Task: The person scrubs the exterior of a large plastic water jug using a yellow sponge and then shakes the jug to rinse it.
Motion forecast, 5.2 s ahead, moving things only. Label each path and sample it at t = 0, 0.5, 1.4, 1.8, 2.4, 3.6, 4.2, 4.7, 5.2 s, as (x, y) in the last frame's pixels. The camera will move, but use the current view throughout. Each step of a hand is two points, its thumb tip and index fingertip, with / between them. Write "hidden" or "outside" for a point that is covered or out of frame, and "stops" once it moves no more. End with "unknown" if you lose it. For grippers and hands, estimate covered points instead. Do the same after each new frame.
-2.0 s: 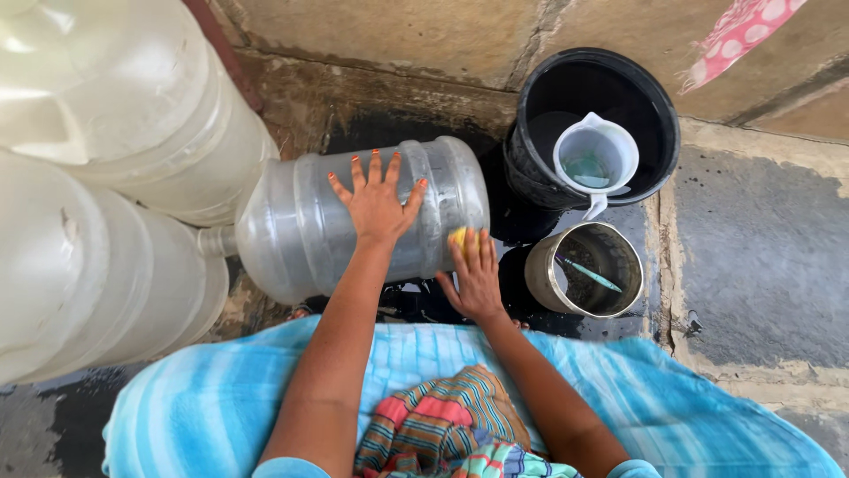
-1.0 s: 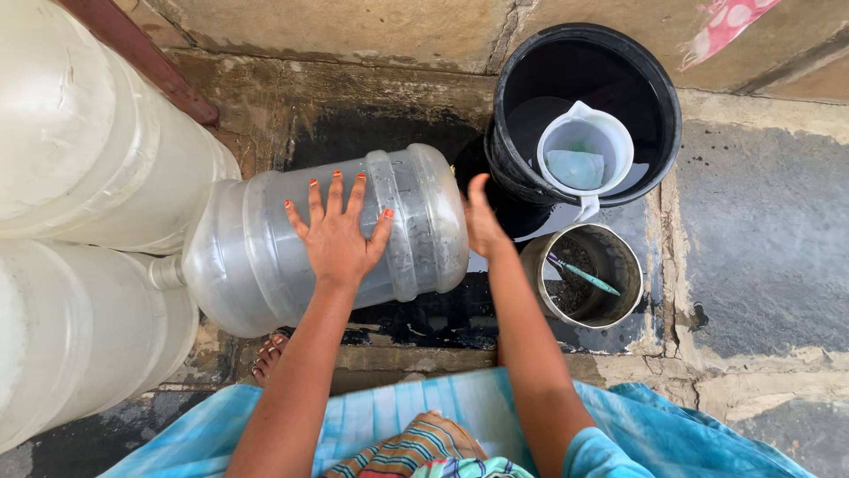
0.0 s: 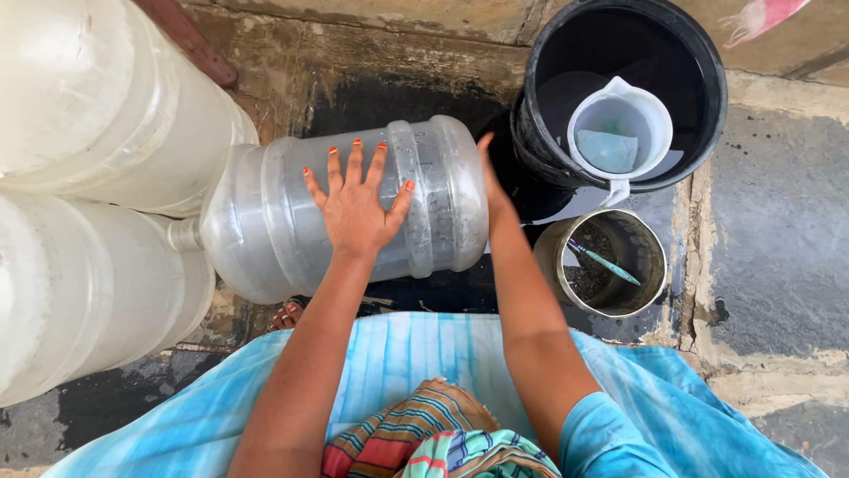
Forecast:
large clear grey plastic water jug: (342, 207) (339, 213) (349, 221) (346, 227) (381, 220) (381, 217) (380, 218) (377, 223) (383, 212)
yellow sponge: (469, 130) (478, 134) (443, 150) (424, 159) (375, 184) (526, 186) (441, 170) (463, 182) (305, 255)
left hand: (411, 185)/(381, 149) (409, 182)/(378, 145) (371, 179)/(384, 147) (259, 197)/(222, 197) (291, 205)/(268, 180) (259, 225)/(234, 205) (276, 209)/(235, 193) (277, 202)/(238, 186) (275, 194)/(238, 179)
right hand: (487, 138)/(444, 151) (470, 133)/(473, 134) (388, 167)/(406, 130) (398, 193)/(430, 147) (338, 231)/(366, 185) (486, 200)/(539, 172) (381, 204)/(440, 160) (424, 220)/(467, 178) (281, 321)/(290, 255)

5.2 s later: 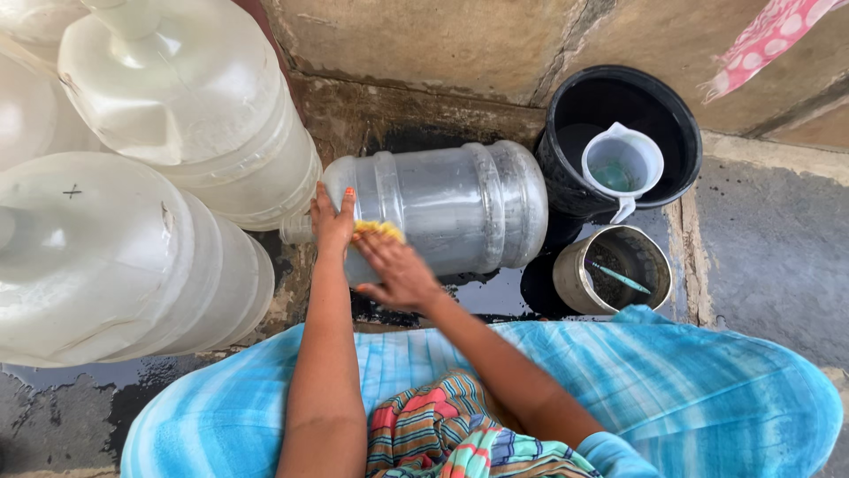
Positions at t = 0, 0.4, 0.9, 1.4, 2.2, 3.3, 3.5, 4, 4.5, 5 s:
yellow sponge: (379, 232) (514, 177) (471, 211) (551, 201) (518, 176) (552, 205) (551, 178) (424, 205) (422, 216) (540, 204)
left hand: (350, 192)/(317, 183) (350, 189)/(317, 181) (348, 187)/(316, 180) (355, 212)/(320, 193) (361, 192)/(328, 179) (340, 209)/(315, 205) (353, 198)/(318, 197) (355, 193)/(320, 193) (360, 190)/(325, 189) (354, 194)/(329, 186)
right hand: (358, 286)/(365, 235) (481, 202)/(516, 171) (449, 245)/(468, 205) (523, 195)/(549, 204) (487, 205)/(517, 179) (524, 204)/(543, 213) (511, 186)/(561, 174) (403, 264)/(428, 214) (399, 262)/(417, 220) (534, 219)/(545, 215)

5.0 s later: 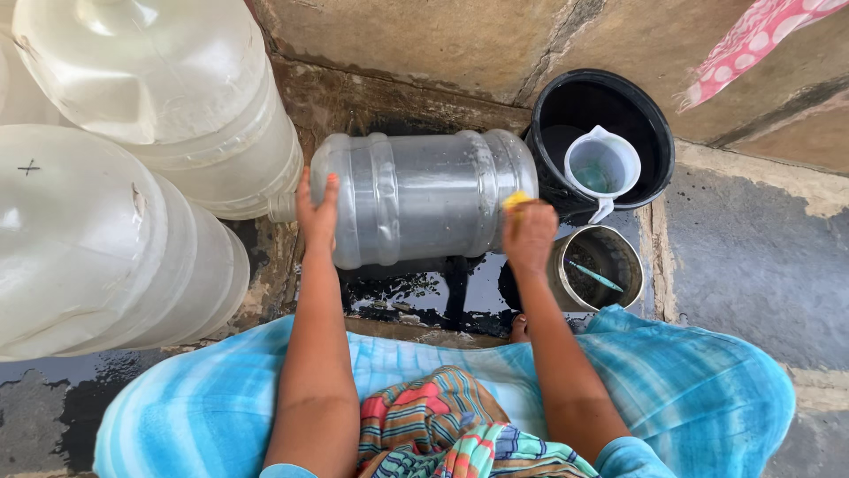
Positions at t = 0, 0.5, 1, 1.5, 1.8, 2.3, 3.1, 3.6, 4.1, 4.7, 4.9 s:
large clear grey plastic water jug: (422, 198) (423, 211) (427, 206) (422, 208) (423, 205) (421, 202) (417, 216) (414, 210) (412, 208) (417, 210) (421, 223)
yellow sponge: (517, 202) (537, 183) (363, 205) (506, 191) (383, 225) (537, 210) (394, 203) (533, 219) (390, 212) (498, 194) (530, 189)
left hand: (334, 181)/(308, 172) (342, 194)/(303, 186) (344, 190)/(308, 179) (341, 183)/(304, 179) (342, 181)/(305, 176) (313, 214)/(301, 207) (321, 188)/(299, 197) (322, 177)/(302, 192) (319, 177)/(293, 191) (324, 202)/(296, 195) (341, 197)/(306, 174)
right hand: (511, 216)/(522, 212) (531, 182)/(543, 182) (346, 255)/(363, 208) (462, 213)/(505, 188) (361, 287)/(371, 233) (526, 201)/(530, 198) (375, 254)/(392, 215) (522, 218)/(537, 220) (378, 262)/(385, 223) (540, 196)/(530, 205) (515, 181)/(537, 183)

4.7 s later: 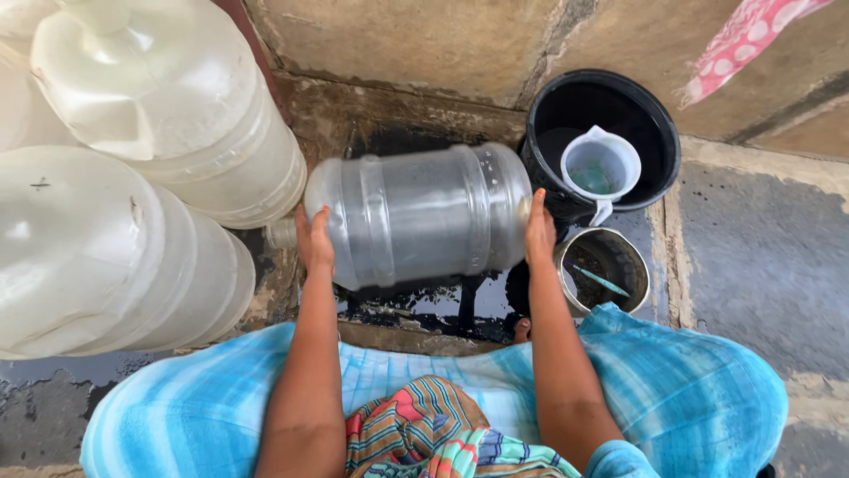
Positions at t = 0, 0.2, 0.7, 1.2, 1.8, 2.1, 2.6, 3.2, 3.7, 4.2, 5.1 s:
yellow sponge: (495, 196) (529, 189) (369, 218) (415, 210) (539, 198) (530, 202) (360, 211) (403, 216) (533, 195) (537, 191) (389, 242)
left hand: (324, 212)/(300, 206) (341, 206)/(308, 186) (340, 201)/(311, 181) (342, 197)/(314, 181) (314, 220)/(308, 212) (335, 218)/(293, 218) (337, 209)/(295, 214) (337, 193)/(297, 204) (307, 202)/(296, 203) (340, 223)/(295, 231) (345, 208)/(305, 217)
right hand: (541, 195)/(533, 205) (511, 182)/(537, 183) (357, 273)/(374, 219) (386, 270)/(416, 228) (505, 208)/(548, 198) (504, 199)/(526, 203) (337, 274)/(354, 221) (378, 283)/(403, 235) (485, 233)/(531, 200) (488, 203)/(536, 186) (380, 305)/(399, 250)

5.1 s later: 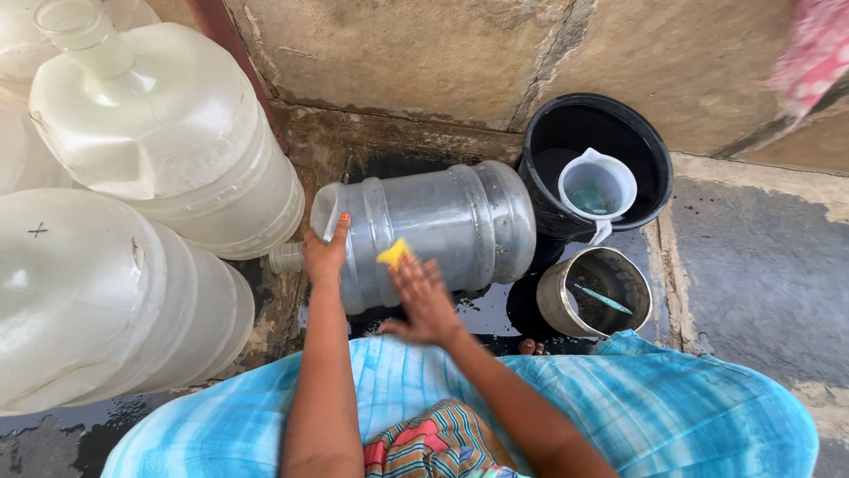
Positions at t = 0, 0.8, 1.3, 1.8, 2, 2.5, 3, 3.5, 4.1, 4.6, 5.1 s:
large clear grey plastic water jug: (422, 235) (423, 225) (361, 210) (389, 251) (396, 251) (403, 229) (392, 219) (406, 255) (424, 268) (413, 271) (428, 246)
yellow sponge: (394, 255) (521, 196) (439, 209) (415, 234) (454, 257) (507, 287) stops
left hand: (348, 221)/(306, 230) (282, 225)/(293, 220) (352, 155)/(310, 136) (416, 227)/(369, 187) (428, 234)/(383, 190) (410, 213)/(355, 184) (368, 257)/(313, 209) (326, 281)/(261, 208) (278, 305)/(209, 237) (261, 243)/(218, 198) outside
right hand: (386, 318)/(403, 262) (483, 224)/(518, 196) (419, 277)/(436, 221) (430, 269)/(418, 253) (441, 247)/(435, 246) (503, 282)/(507, 281) (537, 218)/(511, 231) (555, 249)/(509, 232) (588, 246)/(550, 225) (564, 257)/(528, 242) (662, 217)/(607, 196)

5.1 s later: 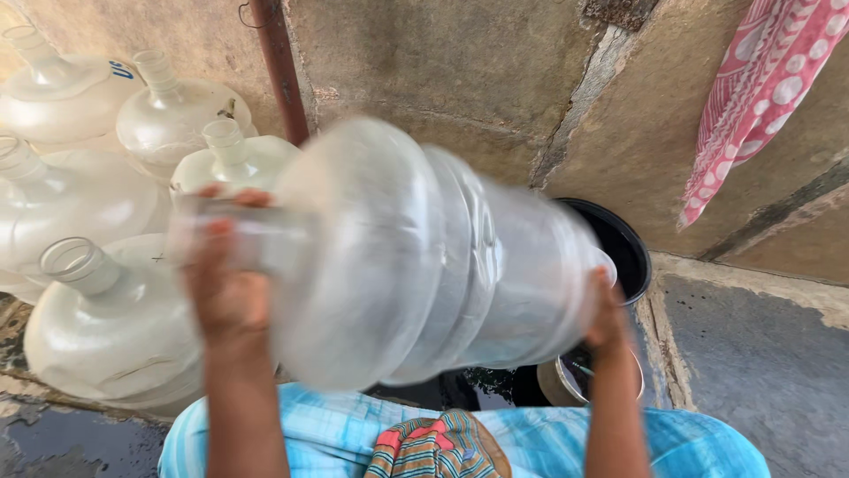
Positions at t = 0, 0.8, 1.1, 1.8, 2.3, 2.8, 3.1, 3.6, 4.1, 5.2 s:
large clear grey plastic water jug: (424, 263) (411, 301) (464, 273) (423, 272) (401, 266) (393, 307) (453, 248) (444, 267) (429, 294) (554, 182)
left hand: (224, 231)/(214, 189) (279, 249)/(271, 228) (157, 291)/(152, 240) (142, 291)/(146, 255) (146, 319)/(166, 235) (272, 241)/(257, 226) (138, 373)/(150, 301) (210, 254)/(217, 238) (283, 256)/(280, 248) (274, 191)/(302, 192)
right hand: (600, 268)/(567, 259) (543, 307)/(533, 297) (602, 310)/(593, 290) (587, 303)/(576, 282) (556, 294)/(538, 278) (507, 309)/(493, 303) (582, 298)/(567, 279) (582, 307)/(579, 293) (557, 310)/(543, 307) (710, 290)/(805, 178)

